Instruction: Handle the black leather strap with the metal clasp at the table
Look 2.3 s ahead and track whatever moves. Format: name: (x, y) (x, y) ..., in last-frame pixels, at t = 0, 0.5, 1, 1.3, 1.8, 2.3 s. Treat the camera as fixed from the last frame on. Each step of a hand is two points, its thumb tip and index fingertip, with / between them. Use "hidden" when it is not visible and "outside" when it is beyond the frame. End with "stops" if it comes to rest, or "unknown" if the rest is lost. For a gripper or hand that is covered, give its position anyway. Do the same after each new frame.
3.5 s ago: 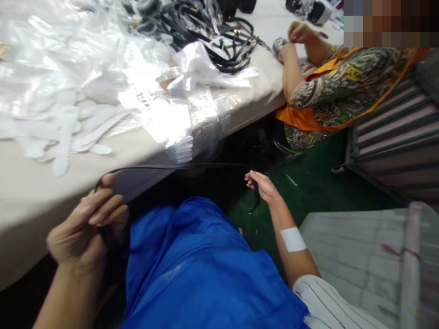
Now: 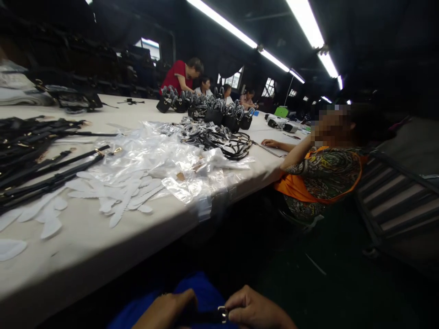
black leather strap with metal clasp: (214, 316) (232, 268) (244, 234) (236, 217) (218, 210) (214, 199)

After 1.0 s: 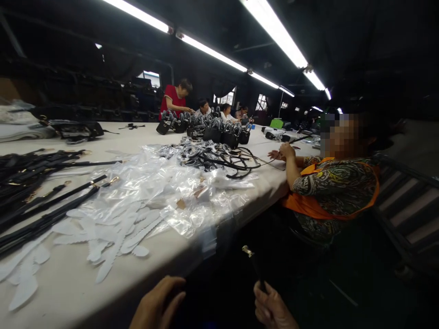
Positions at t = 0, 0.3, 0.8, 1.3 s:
black leather strap with metal clasp: (257, 272) (246, 252) (225, 242) (218, 228)
left hand: (185, 293)/(188, 287) (190, 217)/(179, 205) (170, 219)/(172, 217) (165, 232)/(165, 231)
right hand: (254, 287)/(252, 296) (233, 255)/(225, 247) (204, 246)/(208, 230) (199, 237)/(201, 226)

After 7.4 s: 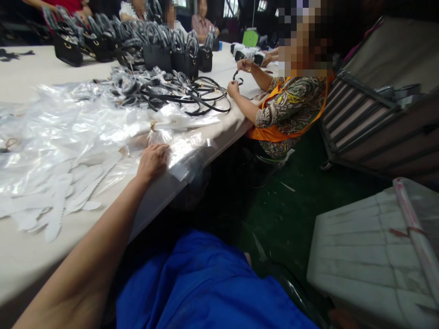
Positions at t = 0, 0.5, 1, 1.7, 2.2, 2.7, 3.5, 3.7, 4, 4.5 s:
black leather strap with metal clasp: hidden (250, 222) (208, 189) (218, 190) (231, 203) (226, 200) (200, 167) (206, 160) (217, 171) (241, 183)
small clear plastic bag: hidden (247, 250) (207, 220) (214, 218) (227, 235) (224, 232) (199, 198) (206, 193) (215, 203) (234, 215)
left hand: (167, 151)/(170, 145) (162, 150)/(167, 144) (159, 150)/(166, 143) (151, 147)/(158, 139) (151, 153)/(157, 145) (143, 158)/(151, 147) (152, 157)/(153, 150) (152, 157)/(153, 153) (151, 156)/(150, 150) (151, 156)/(151, 150)

